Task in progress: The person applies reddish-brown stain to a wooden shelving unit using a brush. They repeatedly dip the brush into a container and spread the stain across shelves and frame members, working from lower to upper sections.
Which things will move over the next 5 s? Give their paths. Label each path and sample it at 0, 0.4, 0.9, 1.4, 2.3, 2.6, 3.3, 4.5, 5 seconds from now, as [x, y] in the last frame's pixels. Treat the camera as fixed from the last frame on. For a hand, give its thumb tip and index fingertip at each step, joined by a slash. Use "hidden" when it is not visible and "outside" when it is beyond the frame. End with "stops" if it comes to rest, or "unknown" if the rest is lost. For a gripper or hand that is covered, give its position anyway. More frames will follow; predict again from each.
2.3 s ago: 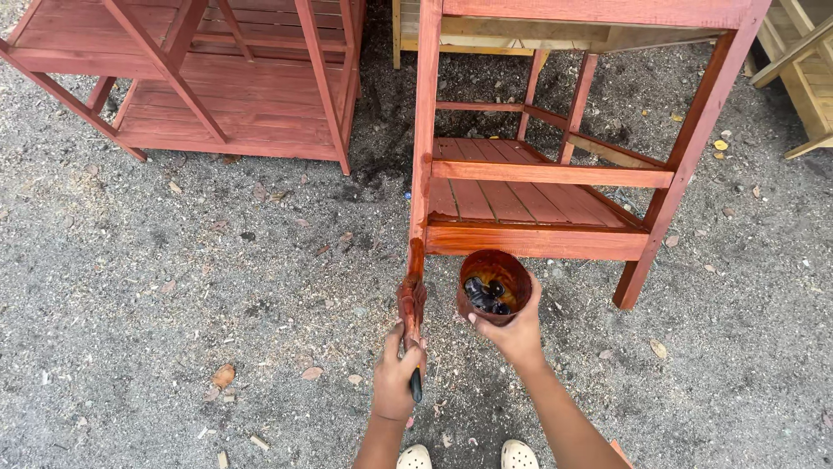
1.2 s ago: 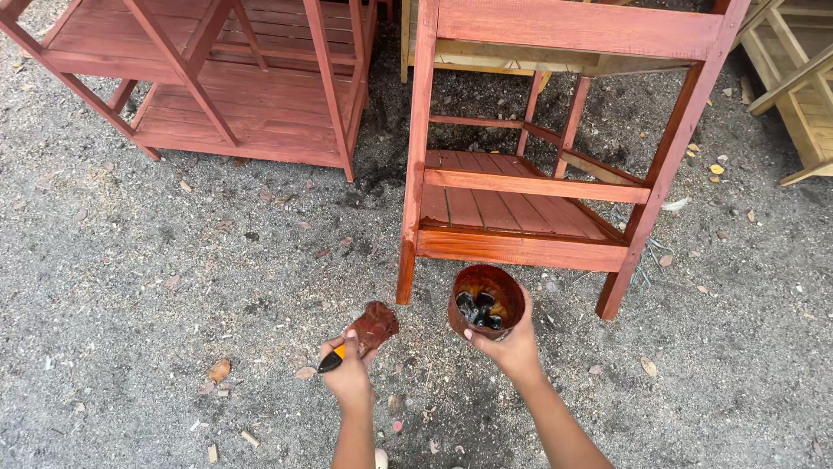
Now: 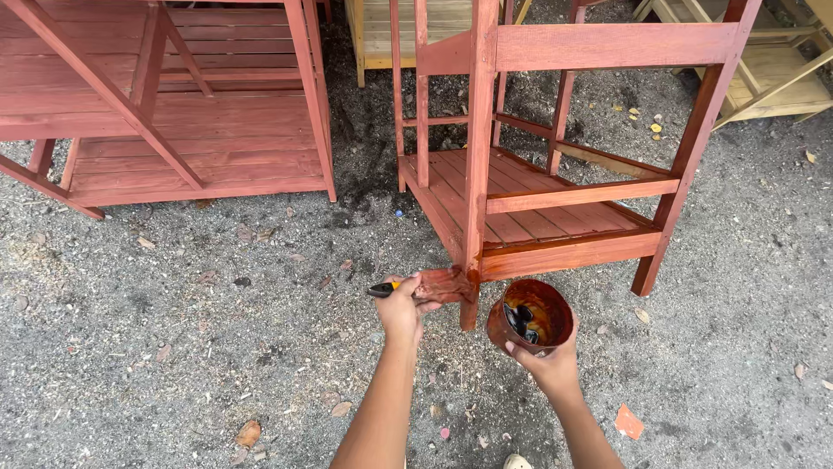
paintbrush with black and yellow handle: [423, 287] [412, 313] [433, 291] [447, 302] [429, 314] [442, 309] [406, 288] [490, 213] [496, 117]
cut plastic bottle stain container: [531, 319] [530, 329] [547, 341] [545, 324] [530, 312] [530, 309] [540, 337] [576, 249] [585, 216]
left hand: [415, 276]/[411, 283] [400, 300]/[398, 304] [433, 282]/[443, 283] [448, 293]/[453, 294] [424, 302]/[435, 302] [446, 295]/[447, 299] [395, 286]/[392, 275] [496, 204]/[485, 203] [506, 129]/[503, 113]
right hand: [508, 345]/[553, 304] [508, 358]/[552, 313] [522, 364]/[568, 330] [520, 347]/[563, 311] [513, 338]/[544, 295] [513, 333]/[544, 291] [528, 365]/[556, 312] [559, 278]/[598, 224] [571, 246]/[603, 191]

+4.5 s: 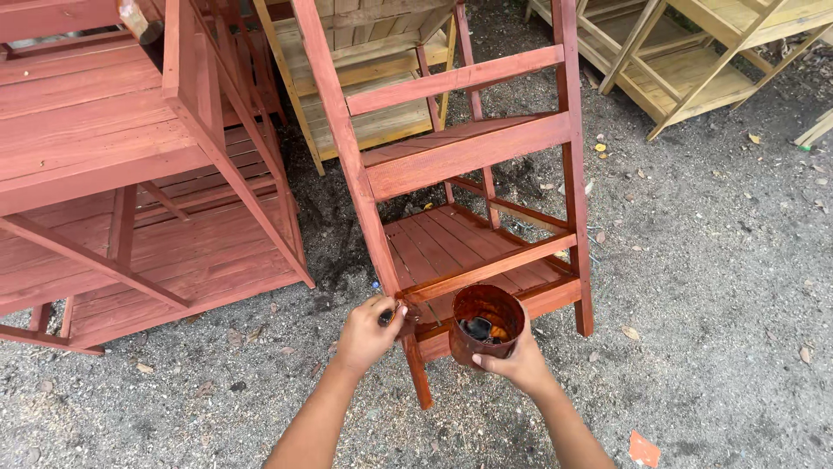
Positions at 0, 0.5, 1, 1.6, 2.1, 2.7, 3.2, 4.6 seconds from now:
paintbrush with black and yellow handle: [398, 315] [365, 254] [399, 329] [421, 405] [374, 251] [414, 406] [414, 386] [367, 213]
cut plastic bottle stain container: [487, 326] [484, 297] [486, 327] [500, 344] [506, 329] [511, 329] [505, 323] [458, 207]
left hand: [402, 307]/[393, 307] [377, 260]/[370, 250] [407, 350]/[410, 344] [428, 425]/[427, 421] [384, 249]/[378, 256] [420, 430]/[426, 420] [421, 394]/[422, 386] [365, 226]/[366, 219]
right hand: [476, 357]/[503, 298] [475, 329]/[498, 269] [476, 362]/[503, 304] [487, 376]/[518, 317] [494, 363]/[524, 304] [498, 361]/[527, 303] [496, 356]/[523, 296] [439, 239]/[484, 182]

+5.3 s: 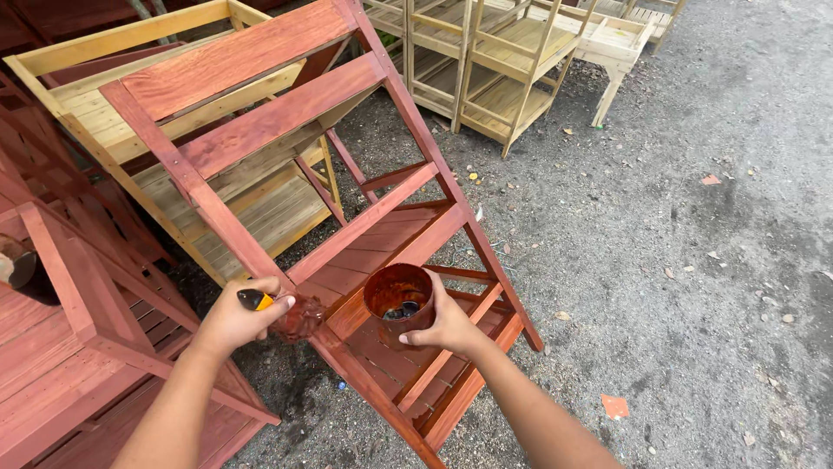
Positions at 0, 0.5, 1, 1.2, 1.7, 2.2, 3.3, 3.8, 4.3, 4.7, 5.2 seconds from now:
paintbrush with black and yellow handle: [282, 310] [293, 311] [237, 266] [175, 206] [137, 126] [148, 150] [199, 180] [277, 286] [333, 345] [256, 272] [202, 216]
cut plastic bottle stain container: [400, 304] [390, 299] [389, 283] [386, 278] [345, 236] [345, 227] [374, 251] [391, 276] [409, 271] [386, 250] [367, 255]
left hand: [290, 298]/[271, 308] [300, 302]/[281, 318] [238, 248]/[228, 270] [177, 192]/[171, 205] [137, 115]/[122, 105] [164, 150]/[158, 147] [212, 180]/[206, 179] [295, 296]/[291, 288] [346, 356]/[342, 343] [261, 268]/[252, 269] [210, 213]/[205, 214]
right hand: [403, 342]/[413, 270] [394, 334]/[398, 265] [394, 314]/[391, 255] [390, 307]/[387, 247] [344, 262]/[346, 202] [338, 248]/[353, 185] [371, 274]/[373, 220] [392, 301]/[388, 245] [410, 293]/[407, 241] [383, 274]/[389, 222] [363, 278]/[371, 226]

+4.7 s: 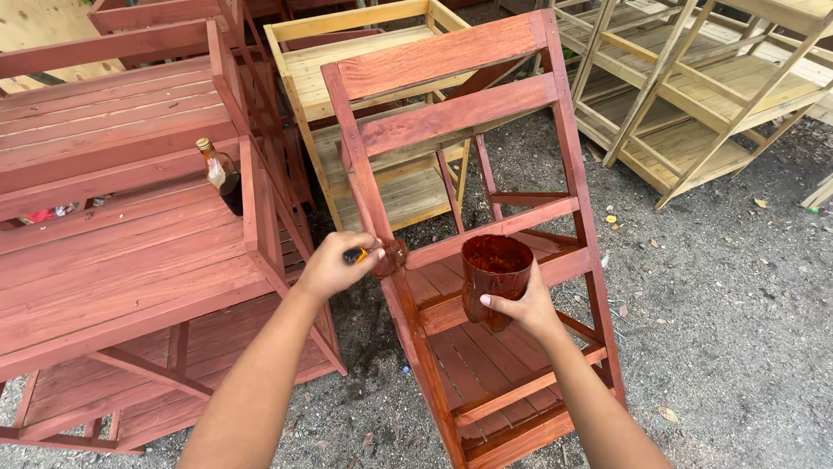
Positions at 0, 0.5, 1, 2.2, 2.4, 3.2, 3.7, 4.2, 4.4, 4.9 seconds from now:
paintbrush with black and yellow handle: [375, 257] [351, 197] [399, 297] [542, 394] [513, 391] [522, 385] [615, 380] [647, 390] [644, 373] [569, 366]
cut plastic bottle stain container: [496, 278] [476, 276] [505, 310] [538, 397] [532, 398] [533, 401] [597, 377] [620, 379] [620, 368] [619, 357]
left hand: [380, 254]/[372, 252] [357, 196]/[353, 195] [404, 308]/[402, 302] [550, 405]/[543, 390] [517, 382]/[511, 381] [538, 380]/[525, 375] [622, 397]/[621, 375] [660, 397]/[651, 375] [656, 374]/[639, 365] [555, 374]/[550, 364]
right hand: [484, 299]/[509, 250] [464, 297]/[490, 248] [497, 335]/[517, 283] [531, 443]/[546, 365] [523, 440]/[546, 365] [541, 441]/[528, 364] [615, 410]/[576, 343] [635, 411]/[602, 351] [632, 400]/[608, 339] [627, 391]/[612, 326]

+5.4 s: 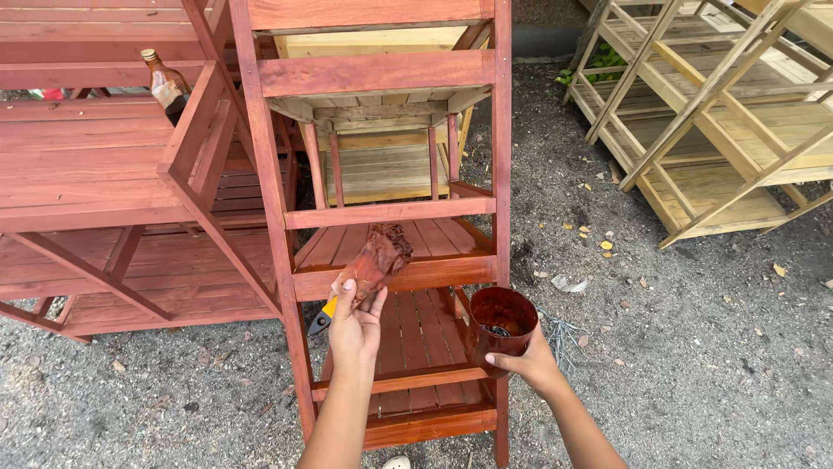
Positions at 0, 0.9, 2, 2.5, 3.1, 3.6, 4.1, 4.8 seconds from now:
paintbrush with black and yellow handle: [361, 278] [409, 265] [287, 235] [388, 233] [458, 222] [298, 226] [429, 221] [437, 174]
cut plastic bottle stain container: [501, 330] [525, 310] [526, 274] [544, 285] [557, 288] [532, 289] [552, 291] [562, 284]
left hand: [350, 284]/[348, 276] [401, 262]/[400, 261] [298, 242]/[288, 231] [406, 242]/[401, 228] [461, 231]/[456, 217] [302, 234]/[295, 225] [445, 233]/[443, 220] [434, 158]/[433, 166]
right hand: [489, 358]/[513, 307] [517, 331]/[537, 288] [524, 298]/[532, 249] [544, 310]/[552, 261] [556, 312]/[564, 264] [531, 315]/[540, 266] [550, 313]/[559, 265] [556, 305]/[573, 261]

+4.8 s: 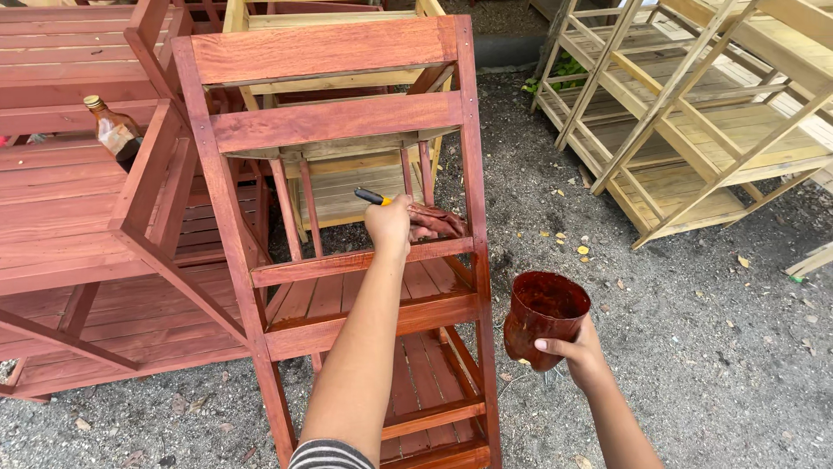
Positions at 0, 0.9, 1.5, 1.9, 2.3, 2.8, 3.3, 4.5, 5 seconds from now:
paintbrush with black and yellow handle: [411, 212] [417, 166] [425, 183] [426, 164] [440, 192] [422, 179] [417, 200] [414, 168] [414, 207]
cut plastic bottle stain container: [545, 319] [549, 297] [534, 249] [557, 263] [538, 250] [551, 263] [573, 260] [540, 251] [513, 246]
left hand: [407, 196]/[407, 203] [395, 164]/[411, 162] [411, 168]/[413, 175] [413, 152]/[421, 162] [433, 179]/[430, 189] [408, 168]/[414, 176] [414, 184]/[416, 196] [395, 172]/[410, 165] [404, 191]/[408, 199]
right hand: [541, 343]/[554, 293] [543, 327]/[563, 273] [522, 274]/[550, 224] [543, 283]/[574, 239] [523, 274]/[553, 226] [537, 281]/[567, 234] [555, 281]/[587, 235] [526, 273]/[554, 225] [502, 270]/[525, 220]

